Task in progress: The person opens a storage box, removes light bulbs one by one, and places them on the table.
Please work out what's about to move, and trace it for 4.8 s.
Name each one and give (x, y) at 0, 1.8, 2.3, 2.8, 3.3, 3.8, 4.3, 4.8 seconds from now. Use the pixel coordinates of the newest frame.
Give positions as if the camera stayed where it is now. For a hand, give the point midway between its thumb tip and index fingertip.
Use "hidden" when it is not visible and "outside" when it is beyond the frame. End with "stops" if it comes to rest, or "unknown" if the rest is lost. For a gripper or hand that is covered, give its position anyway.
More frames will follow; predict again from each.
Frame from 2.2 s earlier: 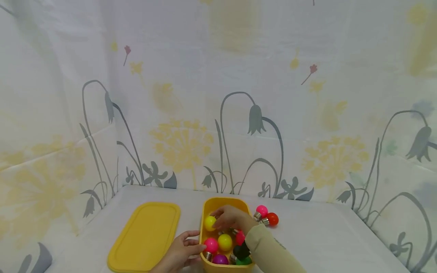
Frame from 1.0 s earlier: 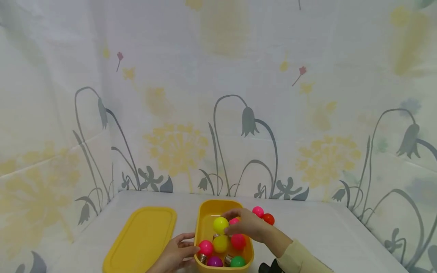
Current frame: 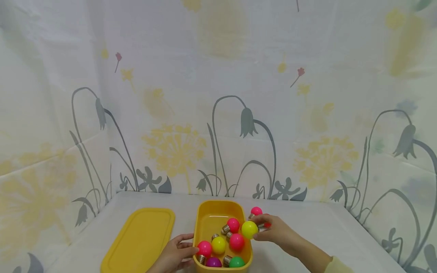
yellow light bulb: (251, 230) (270, 230) (268, 231) stops
right hand: (252, 229) (273, 229) (271, 229) (270, 229) (273, 223) (270, 217) (262, 212) (253, 209)

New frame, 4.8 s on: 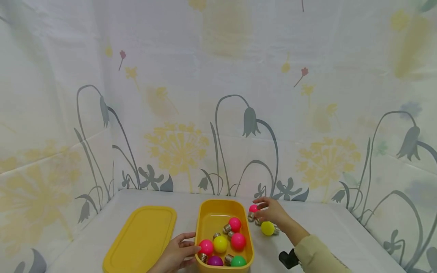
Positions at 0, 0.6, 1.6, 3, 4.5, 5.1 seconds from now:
pink light bulb: (234, 225) (234, 225) (234, 225) (207, 219) (223, 217) (253, 222)
right hand: (255, 208) (244, 205) (225, 209) (211, 217) (224, 213) (253, 220)

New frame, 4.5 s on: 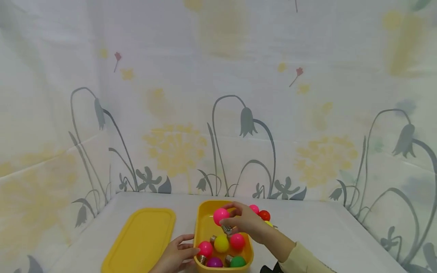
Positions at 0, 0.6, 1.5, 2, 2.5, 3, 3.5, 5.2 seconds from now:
pink light bulb: (222, 218) (252, 222) (259, 233) (259, 235) (260, 236) (258, 243) stops
pink light bulb: (237, 242) (237, 242) (237, 242) (237, 242) (237, 242) (237, 242) (237, 242) (226, 227)
right hand: (223, 214) (252, 221) (262, 232) (263, 234) (267, 233) (267, 223) (256, 215) (222, 209)

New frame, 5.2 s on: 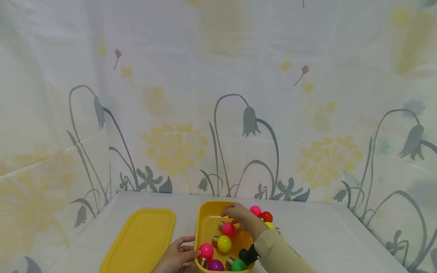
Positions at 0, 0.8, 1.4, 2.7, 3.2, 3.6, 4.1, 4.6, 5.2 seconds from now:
pink light bulb: (228, 229) (214, 224) (207, 227) (225, 230) (242, 232) (258, 233) (271, 235) (279, 237) (280, 242)
right hand: (224, 210) (216, 220) (208, 223) (228, 228) (244, 229) (259, 231) (272, 232) (280, 234) (281, 238)

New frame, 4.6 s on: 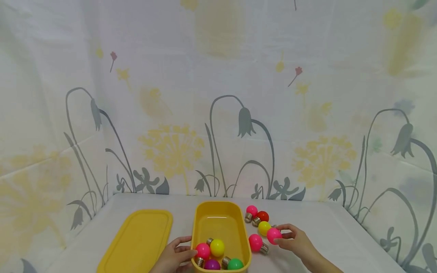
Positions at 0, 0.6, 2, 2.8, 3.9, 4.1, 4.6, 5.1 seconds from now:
right hand: (275, 233) (278, 236) (276, 222) (258, 211) (230, 208) (222, 211) (214, 231) (217, 245)

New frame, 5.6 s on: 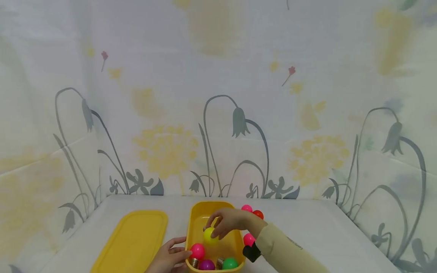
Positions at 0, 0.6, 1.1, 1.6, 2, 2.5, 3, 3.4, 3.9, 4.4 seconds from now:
yellow light bulb: (211, 235) (216, 227) (230, 234) (251, 235) (266, 231) (282, 226) (283, 230) (282, 235) stops
right hand: (212, 231) (219, 224) (233, 230) (253, 230) (268, 227) (283, 222) (285, 226) (284, 229) (283, 227) (289, 221)

